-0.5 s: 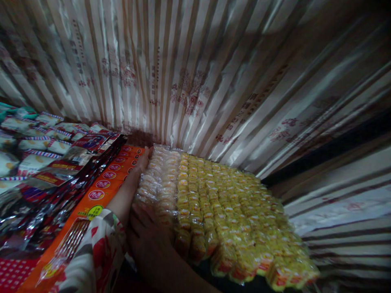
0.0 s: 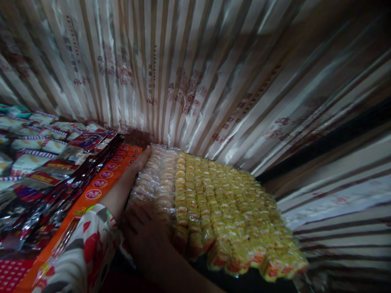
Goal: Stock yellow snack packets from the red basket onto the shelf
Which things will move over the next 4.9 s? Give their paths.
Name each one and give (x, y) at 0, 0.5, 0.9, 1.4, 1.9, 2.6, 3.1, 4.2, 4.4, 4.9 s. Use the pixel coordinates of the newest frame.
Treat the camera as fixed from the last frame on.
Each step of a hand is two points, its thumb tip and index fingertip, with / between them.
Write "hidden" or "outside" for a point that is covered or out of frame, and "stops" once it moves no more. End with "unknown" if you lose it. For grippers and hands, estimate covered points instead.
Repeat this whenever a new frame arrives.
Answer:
long orange snack packet: (97, 192) (97, 192) (97, 192) (97, 192) (97, 192) (101, 196) (99, 190) (112, 186) stops
left hand: (150, 145)/(154, 149) (149, 145)/(152, 150) (140, 151)/(141, 155) (132, 179)/(137, 173) (101, 223)/(113, 209) (81, 230)/(97, 217) (91, 229)/(101, 205) (98, 230)/(103, 206) (98, 229)/(101, 204) (102, 229)/(104, 206)
right hand: (122, 240)/(121, 223) (121, 242)/(118, 226) (121, 259)/(113, 243) outside/(117, 274) outside outside (82, 215)/(86, 193) (98, 172)/(107, 163) (99, 172)/(108, 164) (103, 173)/(111, 164)

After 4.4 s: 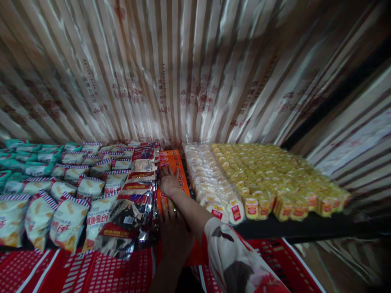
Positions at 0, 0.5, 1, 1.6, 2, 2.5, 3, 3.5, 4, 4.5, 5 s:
left hand: (186, 219)/(178, 201) (189, 218)/(180, 202) (189, 219)/(181, 201) (189, 220)/(181, 200) (188, 222)/(179, 203) (190, 216)/(181, 201) (190, 219)/(180, 202) (191, 217)/(178, 199) (183, 209)/(175, 193) (180, 206)/(175, 191) (178, 207)/(174, 193)
right hand: (159, 179)/(160, 171) (162, 178)/(163, 171) (163, 178)/(163, 170) (163, 177)/(163, 169) (163, 178)/(164, 169) (164, 170)/(164, 162) (164, 171)/(166, 161) (216, 283)/(207, 254) (203, 235)/(197, 217) (175, 183)/(178, 174) (171, 179)/(177, 171)

